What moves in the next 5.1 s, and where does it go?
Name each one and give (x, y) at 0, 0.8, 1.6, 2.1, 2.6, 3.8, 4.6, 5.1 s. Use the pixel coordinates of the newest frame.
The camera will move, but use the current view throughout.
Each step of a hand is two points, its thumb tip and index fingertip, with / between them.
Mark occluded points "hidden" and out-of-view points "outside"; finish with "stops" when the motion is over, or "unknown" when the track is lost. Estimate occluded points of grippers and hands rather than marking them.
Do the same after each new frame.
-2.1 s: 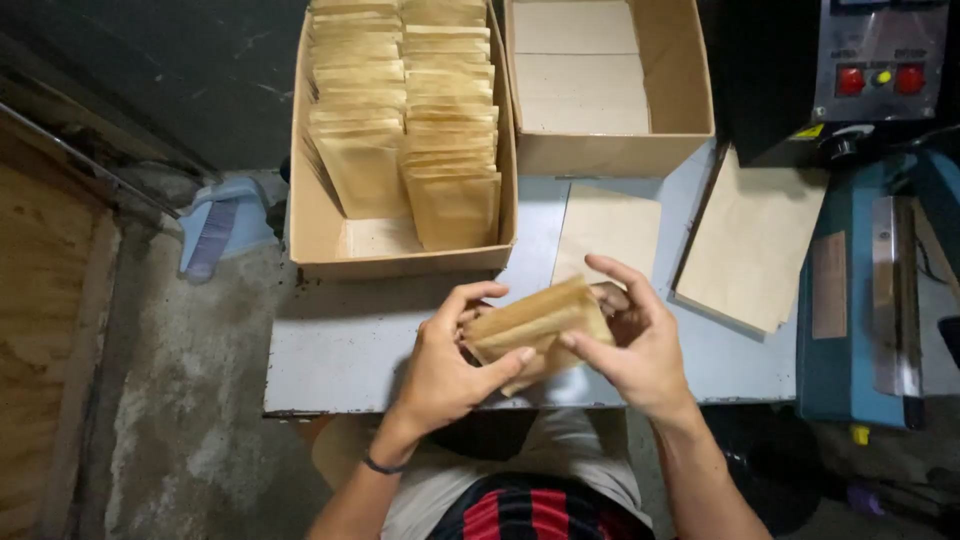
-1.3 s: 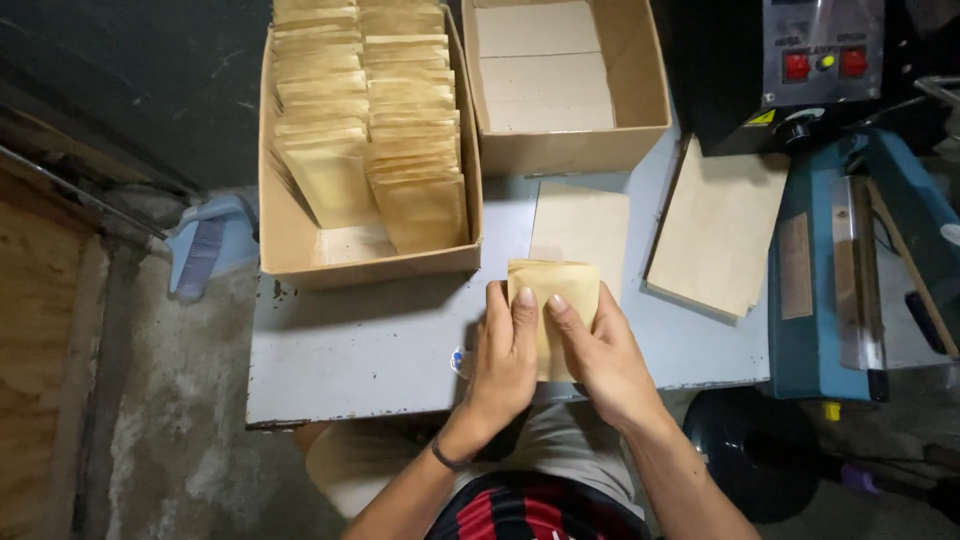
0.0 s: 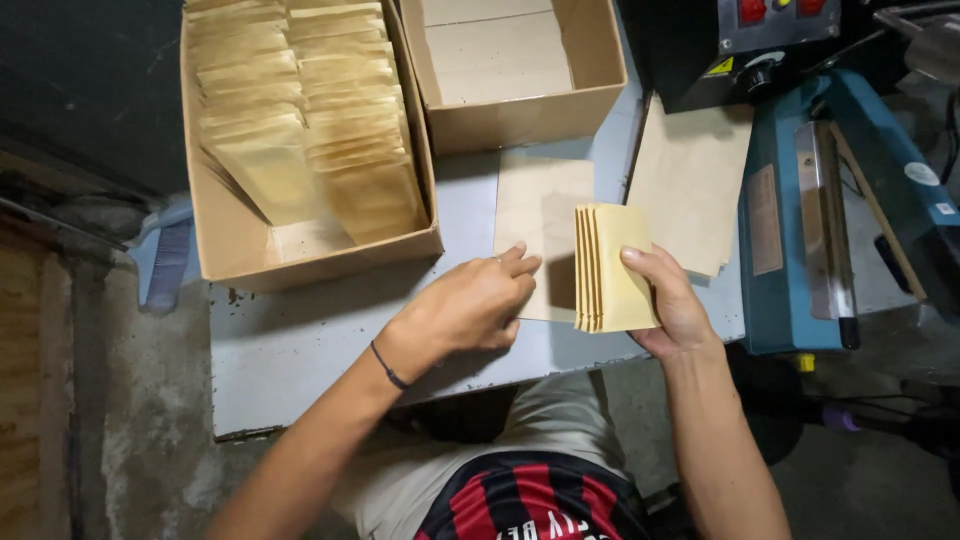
stack of small tan sachets: (617, 267) (621, 271) (622, 269) (640, 277) (657, 292) (636, 285) (609, 326) (610, 337)
brown paper bag: (543, 235) (543, 235) (543, 235) (542, 238) (541, 238) (542, 233) (520, 227) (535, 239)
left hand: (510, 321)/(521, 291) (511, 305)/(536, 293) (528, 285)/(540, 289) (522, 295)/(531, 280) (525, 303)/(530, 279) (531, 301)/(531, 280) (554, 285)/(556, 282) (575, 287)/(569, 296)
right hand: (615, 249)/(605, 241) (623, 251)/(610, 241) (629, 252)/(614, 246) (656, 262)/(621, 251) (674, 268)/(645, 257) (651, 260)/(620, 256) (616, 328)/(636, 276) (600, 345)/(657, 241)

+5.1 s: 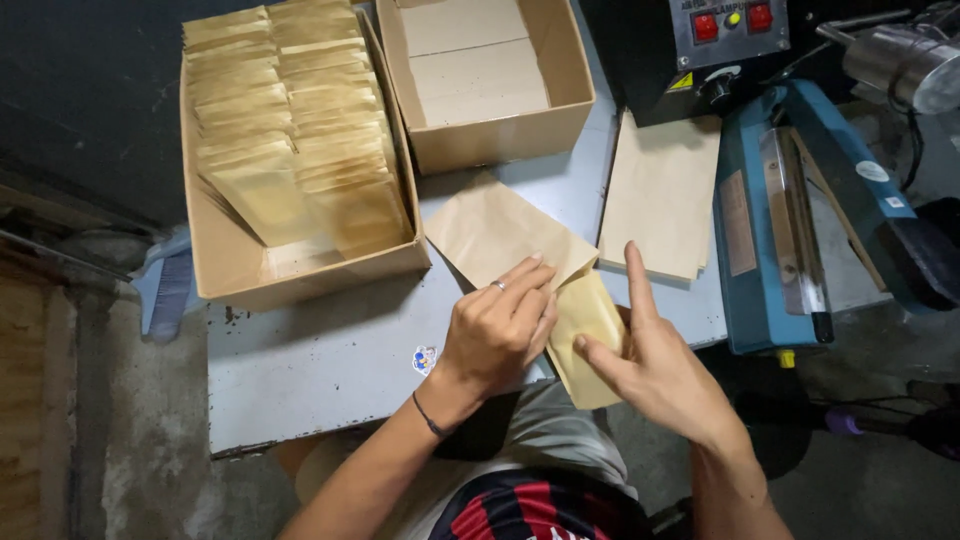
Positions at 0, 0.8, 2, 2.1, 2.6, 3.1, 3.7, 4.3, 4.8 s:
stack of small tan sachets: (588, 337) (585, 345) (569, 347) (569, 347) (578, 335) (580, 316) (589, 324) hidden hidden
brown paper bag: (507, 245) (511, 240) (512, 232) (506, 234) (518, 229) (518, 213) (520, 226) (526, 234) (525, 236)
left hand: (551, 290)/(546, 300) (545, 301)/(546, 303) (569, 289)/(538, 245) (566, 289)/(539, 253) (573, 284)/(551, 268) (567, 284)/(565, 269) (548, 259)/(543, 237) (565, 277)/(543, 250) (538, 242)/(528, 233)
right hand: (578, 345)/(629, 244) (581, 332)/(619, 244) (568, 321)/(617, 226) (567, 312)/(621, 234) (588, 333)/(617, 262) (593, 313)/(578, 313) (598, 313)/(581, 295) (585, 314)/(581, 306) (587, 309)/(578, 305)

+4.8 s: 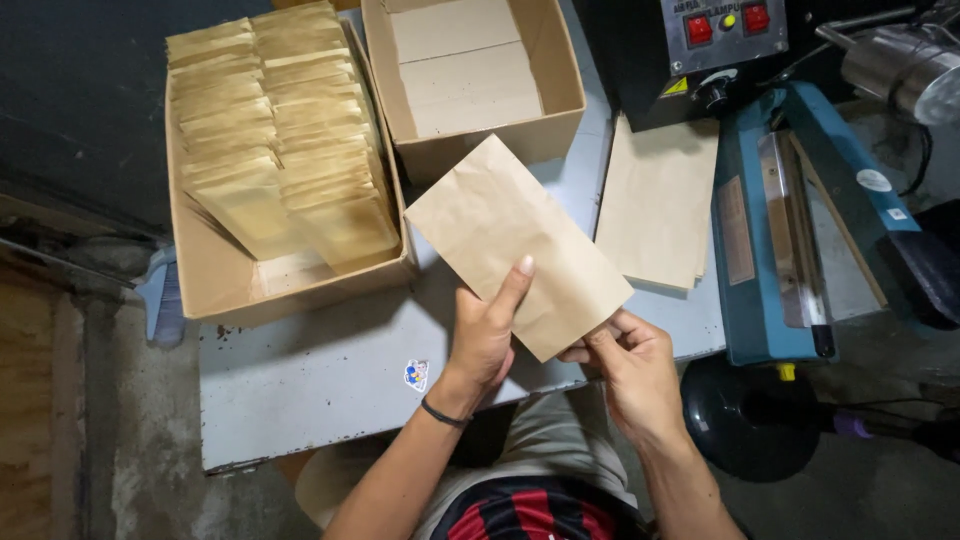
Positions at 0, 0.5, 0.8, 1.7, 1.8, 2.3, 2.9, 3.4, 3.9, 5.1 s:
brown paper bag: (519, 247) (526, 251) (523, 249) (521, 298) (524, 293) (526, 282) (517, 281) (517, 270) (518, 265) (536, 246)
left hand: (530, 256)/(522, 245) (546, 270)/(533, 254) (528, 261)/(526, 236) (461, 241)/(545, 242) (459, 238)/(541, 239) (476, 238)/(546, 223) (481, 238)/(548, 223) (487, 236)/(548, 222) (493, 232)/(550, 216) (518, 257)/(482, 237)
right hand: (584, 321)/(575, 316) (562, 310)/(561, 308) (620, 305)/(605, 319) (573, 344)/(563, 319) (558, 359)/(575, 324) (556, 353)/(558, 329) (538, 313)/(542, 318) (535, 300)/(538, 299) (535, 292)/(542, 292) (588, 205)/(593, 164)

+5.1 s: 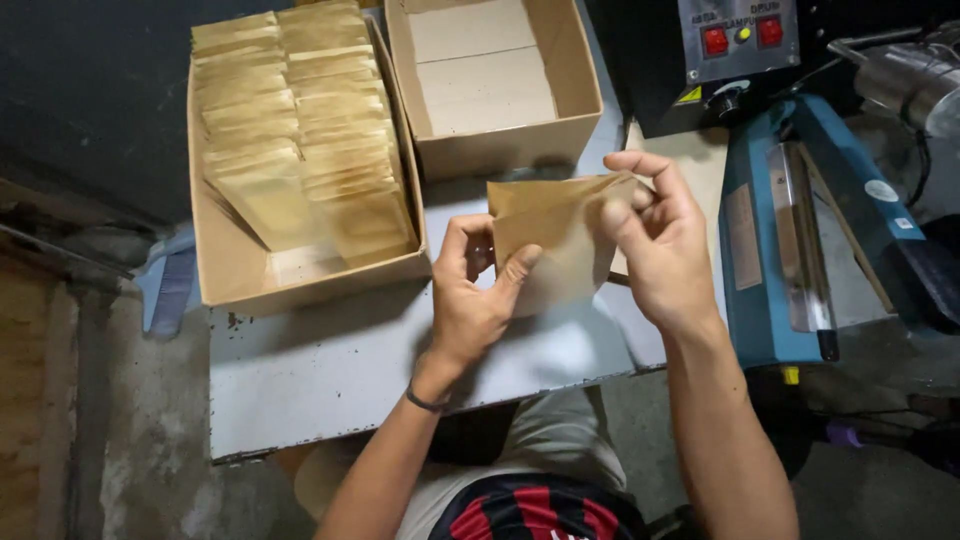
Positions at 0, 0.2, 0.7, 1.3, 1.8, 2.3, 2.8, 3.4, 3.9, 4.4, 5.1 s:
brown paper bag: (555, 243) (560, 244) (560, 253) (563, 259) (563, 259) (560, 260) (530, 233) (535, 222) (564, 279) (560, 272) (547, 266)
left hand: (537, 253)/(502, 232) (536, 239)/(509, 238) (517, 215)/(483, 194) (533, 233)/(529, 251) (514, 215)/(523, 261) (556, 232)/(558, 248) (485, 191)/(495, 222) (482, 170)/(492, 173) (558, 206)/(544, 245) (490, 216)/(518, 255) (489, 214)/(501, 252)
right hand: (609, 204)/(614, 165) (568, 246)/(587, 225) (636, 212)/(609, 236) (608, 215)/(600, 237) (603, 217)/(598, 237) (593, 222)/(591, 236) (542, 254)/(556, 234) (611, 280)/(612, 240) (593, 234)/(586, 233) (621, 215)/(604, 238) (612, 217)/(604, 262)

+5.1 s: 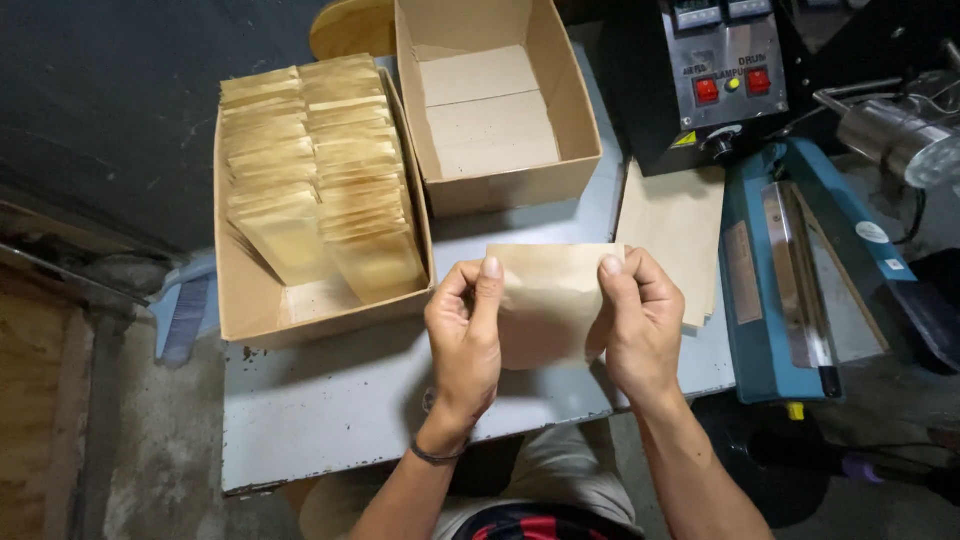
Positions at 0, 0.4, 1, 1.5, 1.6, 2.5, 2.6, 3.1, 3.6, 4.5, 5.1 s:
brown paper bag: (550, 305) (551, 306) (554, 311) (553, 323) (557, 327) (563, 339) (560, 339) (554, 340) (550, 332) (558, 311) (556, 310)
left hand: (495, 257)/(506, 293) (499, 274)/(492, 296) (517, 308)/(509, 278) (523, 301)/(532, 285) (531, 302)/(549, 284) (536, 302)/(555, 296) (539, 304)/(553, 300) (536, 299)/(546, 302) (522, 295)/(532, 298) (512, 299)/(504, 275) (499, 283)/(505, 300)
right hand: (612, 259)/(606, 301) (611, 269)/(625, 293) (589, 325)/(595, 267) (586, 311)/(582, 290) (583, 310)/(577, 280) (562, 310)/(559, 297) (559, 309)/(552, 299) (592, 303)/(583, 297) (598, 294)/(632, 283) (612, 288)/(607, 285) (621, 277)/(615, 302)

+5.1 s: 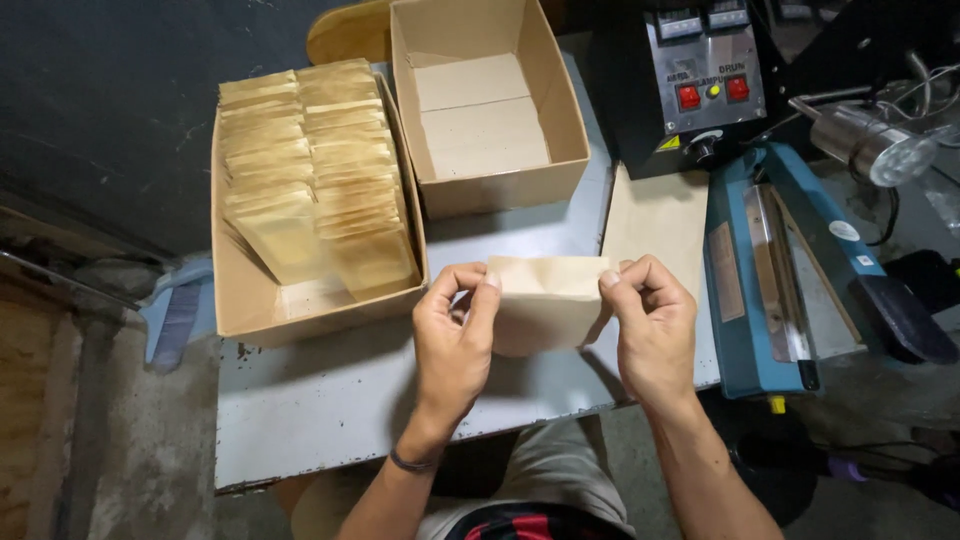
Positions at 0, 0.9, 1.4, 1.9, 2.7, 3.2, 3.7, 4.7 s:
brown paper bag: (546, 305) (579, 293) (568, 273) (586, 256) (521, 317) (511, 304) (521, 310) (518, 308)
left hand: (490, 278)/(497, 294) (558, 334)/(527, 273) (553, 340)/(547, 298) (489, 283)/(512, 283) (458, 239)/(504, 235) (441, 238)/(494, 246) (443, 243)/(493, 249) (486, 247)/(517, 227)
right hand: (608, 273)/(603, 297) (660, 260)/(647, 275) (641, 243)/(636, 257) (675, 227)/(669, 241) (567, 385)/(567, 362) (564, 329)/(564, 326) (549, 329)/(550, 315) (521, 349)/(535, 335)

